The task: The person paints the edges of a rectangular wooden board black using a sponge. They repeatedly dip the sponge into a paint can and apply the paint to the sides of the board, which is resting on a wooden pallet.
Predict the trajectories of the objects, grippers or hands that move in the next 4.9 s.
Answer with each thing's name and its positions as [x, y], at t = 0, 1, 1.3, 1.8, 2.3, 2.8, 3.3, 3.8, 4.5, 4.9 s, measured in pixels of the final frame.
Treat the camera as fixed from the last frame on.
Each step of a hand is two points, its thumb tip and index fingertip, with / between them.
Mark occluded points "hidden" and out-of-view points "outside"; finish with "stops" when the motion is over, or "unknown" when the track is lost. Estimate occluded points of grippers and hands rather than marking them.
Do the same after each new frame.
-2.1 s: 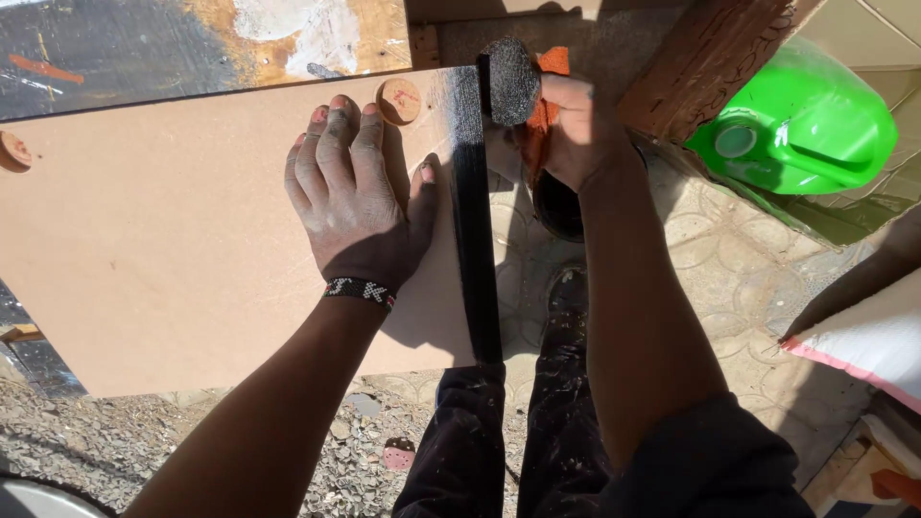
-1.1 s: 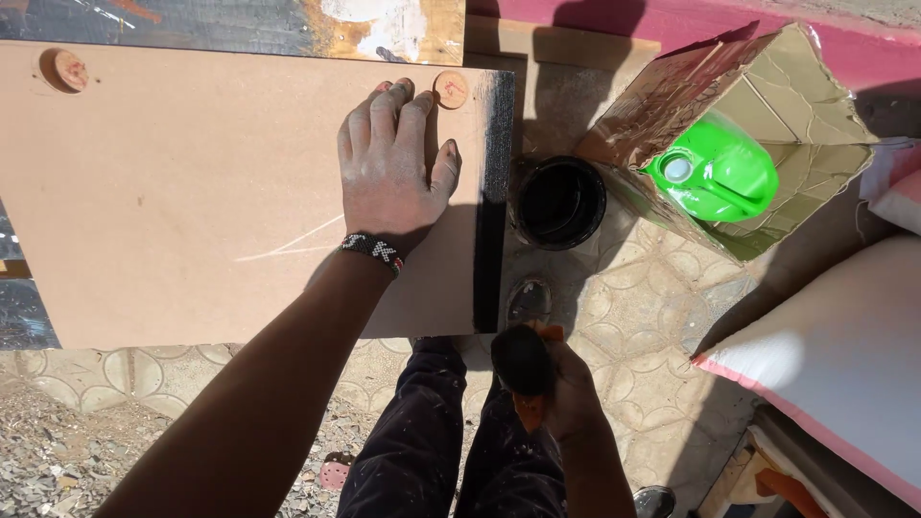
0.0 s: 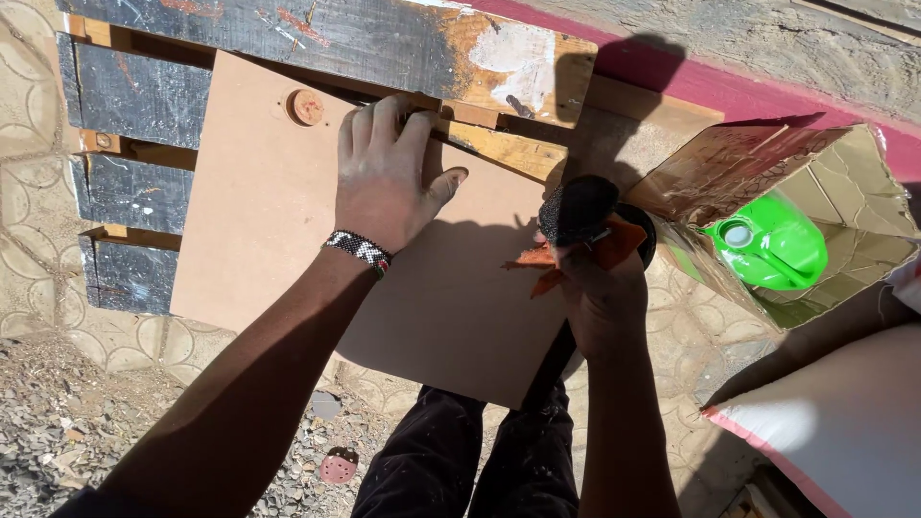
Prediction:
rectangular wooden board: [386, 230] [436, 179] [453, 156] [471, 183] stops
paint-blackened sponge with orange cloth: [583, 220] [639, 320] [578, 351] [639, 315] [613, 227] [607, 222] [609, 239] [607, 244] [603, 356] [543, 375]
left hand: [455, 165]/[417, 119] [529, 50]/[493, 49] [582, 79]/[557, 91] [637, 383]/[641, 370] [623, 322]/[605, 299] [608, 313]/[593, 301] [610, 319]/[612, 321] [603, 319]/[604, 323] [613, 373]/[594, 387] [593, 269]/[579, 195]
right hand: [555, 246]/[559, 213] [622, 336]/[621, 320] [568, 372]/[565, 362] [659, 311]/[658, 307] [604, 233]/[616, 243] [602, 217]/[614, 228] [607, 230]/[607, 258] [601, 246]/[601, 249] [617, 359]/[606, 335] [548, 373]/[544, 369]

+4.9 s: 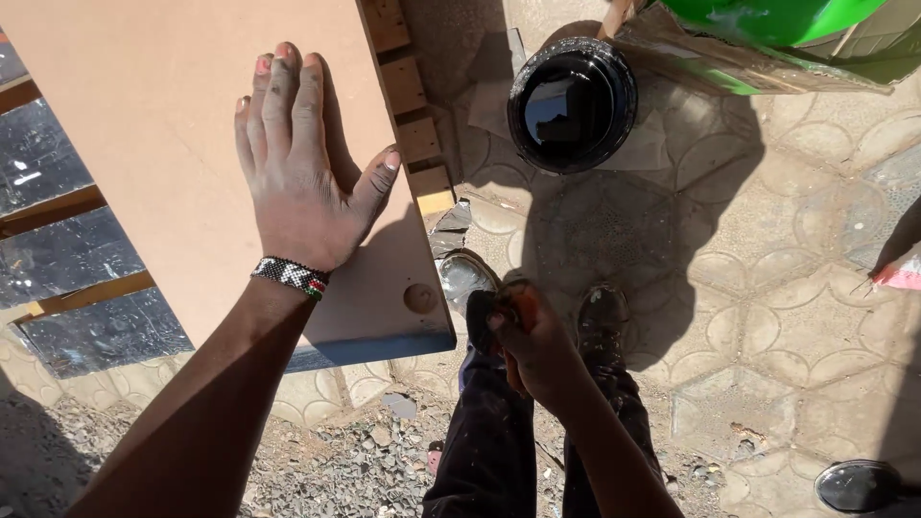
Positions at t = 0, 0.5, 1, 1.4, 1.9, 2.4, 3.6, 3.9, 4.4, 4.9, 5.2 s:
paint-blackened sponge with orange cloth: [494, 319] [486, 318] [440, 226] [419, 138] [479, 343] [446, 205] [386, 120] [472, 398] [423, 104] [462, 298] outside
left hand: [402, 152]/[310, 60] [370, 109]/[305, 47] [364, 115]/[294, 54] [366, 112]/[295, 51] [359, 116]/[290, 51] [360, 112]/[304, 50] [341, 123]/[310, 49] [352, 113]/[307, 49] [357, 109]/[308, 50] [354, 121]/[300, 53] [361, 127]/[308, 55]
right hand: [493, 314]/[500, 311] [487, 323]/[493, 311] [440, 227]/[455, 230] [423, 140]/[439, 148] [479, 338]/[482, 336] [446, 207]/[457, 207] [393, 141]/[391, 122] [471, 383]/[461, 367] [426, 118]/[438, 119] [468, 290]/[473, 286] outside

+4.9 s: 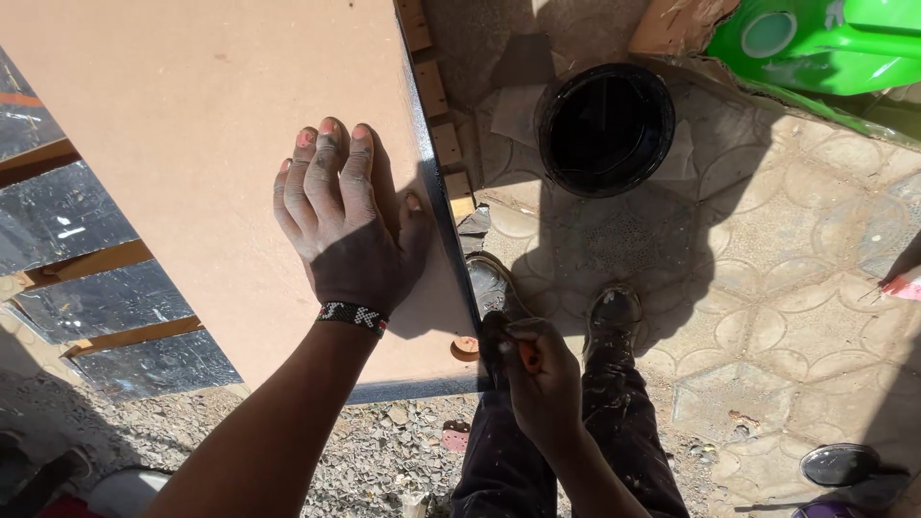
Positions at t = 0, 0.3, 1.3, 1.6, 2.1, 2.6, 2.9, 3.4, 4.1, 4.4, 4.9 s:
paint-blackened sponge with orange cloth: [504, 345] [449, 12] [509, 301] [481, 263] [447, 156] [517, 361] [485, 255] [479, 355] [495, 286] [537, 287] [475, 210]
left hand: [409, 195]/[359, 135] [416, 201]/[366, 136] [413, 198]/[363, 135] [407, 189]/[361, 131] [381, 181]/[361, 132] [402, 181]/[366, 128] [409, 184]/[367, 127] [402, 186]/[359, 130] [412, 187]/[366, 128] stops
right hand: [510, 339]/[514, 332] outside [519, 297]/[515, 298] [486, 274]/[496, 273] [455, 203]/[450, 156] [523, 354]/[520, 339] [488, 267]/[504, 263] [484, 393]/[486, 360] [496, 295]/[508, 289] [541, 285]/[533, 263] [465, 188]/[455, 191]

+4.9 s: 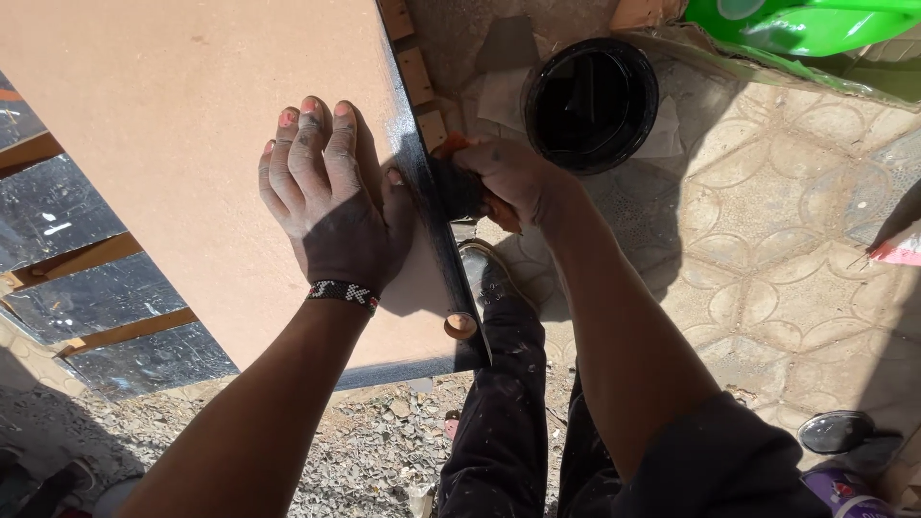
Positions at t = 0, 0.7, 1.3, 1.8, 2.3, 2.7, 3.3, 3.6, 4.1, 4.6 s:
rectangular wooden board: [256, 155] [256, 155] [260, 165] [286, 204] [302, 183] stops
paint-blackened sponge with orange cloth: [458, 187] [550, 245] [527, 219] [484, 204] [479, 202] [450, 52] [487, 259] outside [471, 278] outside
left hand: [390, 169]/[341, 109] [385, 170]/[332, 109] outside outside outside outside outside outside outside outside
right hand: [446, 165]/[436, 168] [565, 223]/[549, 217] [554, 227]/[535, 204] [488, 191]/[490, 190] [477, 180]/[473, 175] [452, 44]/[450, 39] [477, 240]/[480, 237] outside [468, 294]/[455, 278] outside

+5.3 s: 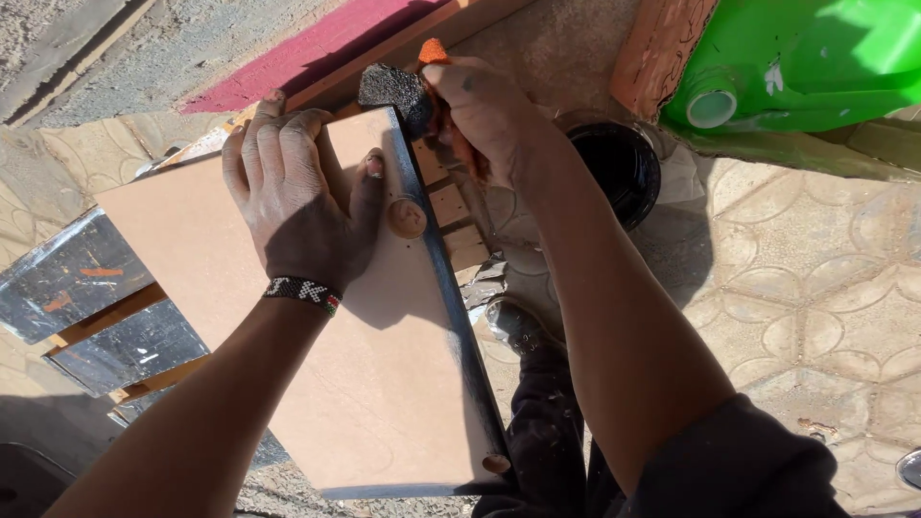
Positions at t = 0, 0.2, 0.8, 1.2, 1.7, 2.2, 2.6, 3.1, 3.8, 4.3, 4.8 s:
rectangular wooden board: [328, 317] [328, 317] [328, 317] [328, 317] [328, 317] [328, 317] [320, 314] [347, 296] [341, 281] [337, 269] [364, 277]
paint-blackened sponge with orange cloth: [406, 98] [461, 234] [507, 402] [497, 347] [446, 110] [490, 297] [550, 270] [460, 84] [510, 268] [566, 335] [676, 311]
left hand: [374, 156]/[325, 119] [371, 155]/[325, 118] [363, 156]/[321, 121] [369, 155]/[324, 118] [373, 153]/[324, 116] [397, 168]/[324, 103] [401, 196]/[321, 90] [409, 149]/[329, 75] [408, 144]/[323, 68] [369, 141]/[317, 117] [425, 78]/[412, 135]
right hand: [431, 87]/[437, 106] [448, 210]/[448, 221] [484, 372]/[491, 391] [478, 323]/[484, 330] [449, 100]/[450, 109] [482, 286]/[492, 277] [551, 260]/[547, 246] [463, 106]/[444, 86] [498, 248]/[486, 245] [568, 323]/[562, 331] [705, 274]/[672, 265]

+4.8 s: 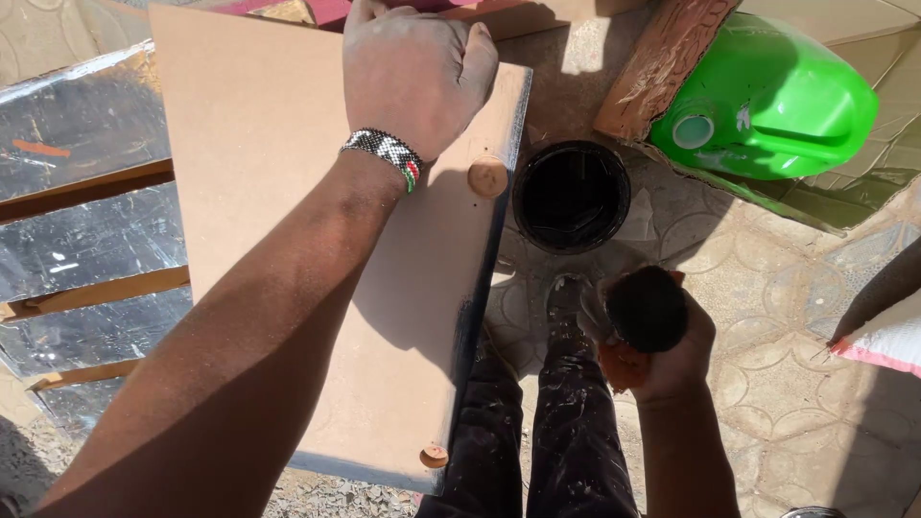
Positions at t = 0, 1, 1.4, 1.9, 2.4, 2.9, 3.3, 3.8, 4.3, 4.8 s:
rectangular wooden board: [334, 245] [309, 259] stops
paint-blackened sponge with orange cloth: [643, 317] [561, 186] [558, 184] [551, 205] [588, 215] [567, 236] [584, 248] [591, 276] [573, 280] [542, 289]
left hand: [478, 29]/[447, 84] [583, 318]/[568, 279] [569, 315]/[543, 272] [583, 321]/[556, 278] [582, 340]/[555, 299] [576, 348]/[551, 306] [570, 369]/[560, 346] [527, 429]/[529, 414] [498, 382]/[523, 375] [377, 206]/[339, 164]
right hand: [674, 285]/[647, 273] [553, 182]/[568, 199] [552, 178]/[572, 200] [553, 217]/[558, 225] [600, 214]/[600, 207] [577, 237]/[571, 235] [590, 246]/[582, 245] [609, 278]/[599, 274] [589, 277]/[581, 274] [555, 300]/[548, 261]

